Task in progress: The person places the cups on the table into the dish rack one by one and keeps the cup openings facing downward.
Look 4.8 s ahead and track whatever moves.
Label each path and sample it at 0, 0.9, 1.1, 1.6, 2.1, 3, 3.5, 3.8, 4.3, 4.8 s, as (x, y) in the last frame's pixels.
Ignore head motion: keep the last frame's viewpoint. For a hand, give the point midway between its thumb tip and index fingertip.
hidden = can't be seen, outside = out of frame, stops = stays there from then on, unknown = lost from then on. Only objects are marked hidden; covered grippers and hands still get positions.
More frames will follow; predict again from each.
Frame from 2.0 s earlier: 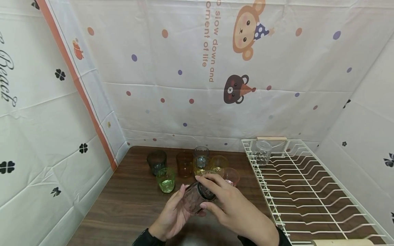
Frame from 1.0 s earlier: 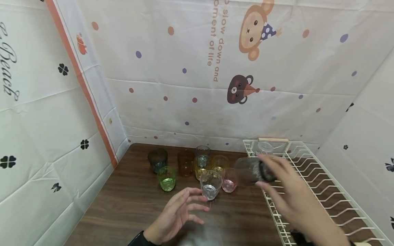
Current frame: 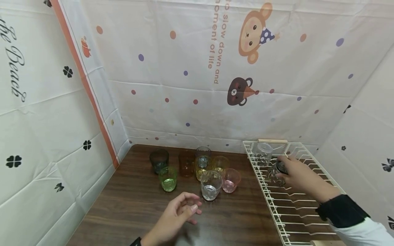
smoky gray glass cup: (278, 172) (271, 170) (271, 169) (267, 165) stops
left hand: (199, 205) (200, 215) (200, 216) (199, 217) (198, 219) stops
right hand: (280, 168) (272, 169) (272, 168) (270, 164) (269, 162) stops

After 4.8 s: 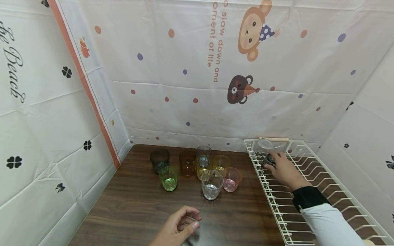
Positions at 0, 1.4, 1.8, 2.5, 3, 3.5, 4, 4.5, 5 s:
smoky gray glass cup: (268, 161) (282, 158) stops
left hand: (199, 221) (202, 213) (208, 206) (215, 184) (219, 180) (219, 181) (219, 182) (219, 184) (217, 185)
right hand: (269, 159) (268, 147) (263, 149) (251, 162) (245, 161) (245, 161) (244, 162) (246, 159) (246, 159)

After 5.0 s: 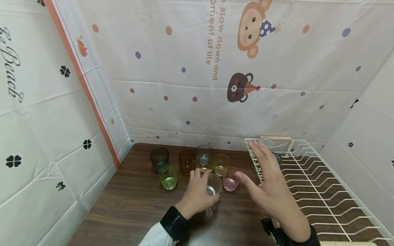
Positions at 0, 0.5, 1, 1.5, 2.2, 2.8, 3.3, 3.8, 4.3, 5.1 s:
clear glass cup: (213, 187) (213, 186) (218, 180) (215, 172) (216, 175) (219, 180) (219, 181) (220, 181) (229, 179) (280, 168)
left hand: (217, 185) (216, 181) (211, 171) (208, 168) (213, 170) (218, 174) (219, 174) (220, 174) (222, 178) (213, 196)
right hand: (244, 159) (247, 157) (247, 158) (244, 161) (229, 170) (220, 175) (221, 175) (222, 177) (230, 176) (284, 163)

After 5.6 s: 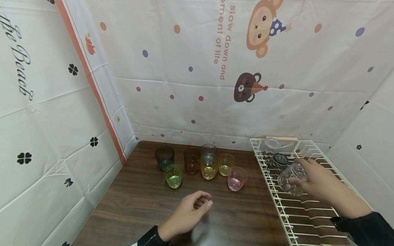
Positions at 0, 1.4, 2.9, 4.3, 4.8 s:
clear glass cup: (292, 178) (287, 183) (285, 182) stops
left hand: (214, 201) (210, 207) (207, 209) stops
right hand: (296, 170) (291, 173) (284, 173) stops

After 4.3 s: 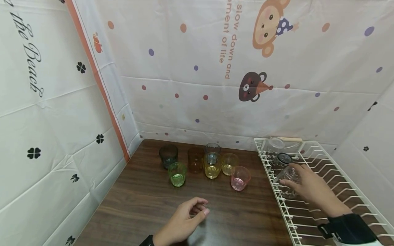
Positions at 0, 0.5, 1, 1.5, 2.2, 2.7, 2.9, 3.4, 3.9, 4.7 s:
left hand: (210, 208) (209, 208) (209, 208) (208, 207) (192, 182) (186, 174) stops
right hand: (289, 174) (289, 174) (289, 174) (289, 174) (292, 171) (278, 185) (272, 191) (259, 197) (254, 199) (253, 200)

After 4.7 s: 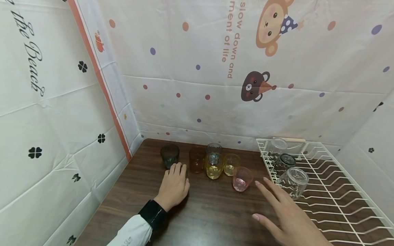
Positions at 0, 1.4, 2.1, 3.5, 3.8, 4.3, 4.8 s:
light green glass cup: hidden (197, 182) (215, 197) (228, 222) (229, 223) (231, 226) (233, 228)
left hand: (187, 173) (193, 169) (209, 183) (234, 211) (234, 212) (237, 213) (240, 215)
right hand: (256, 201) (255, 202) (241, 205) (225, 220) (227, 222) (229, 224) (233, 225)

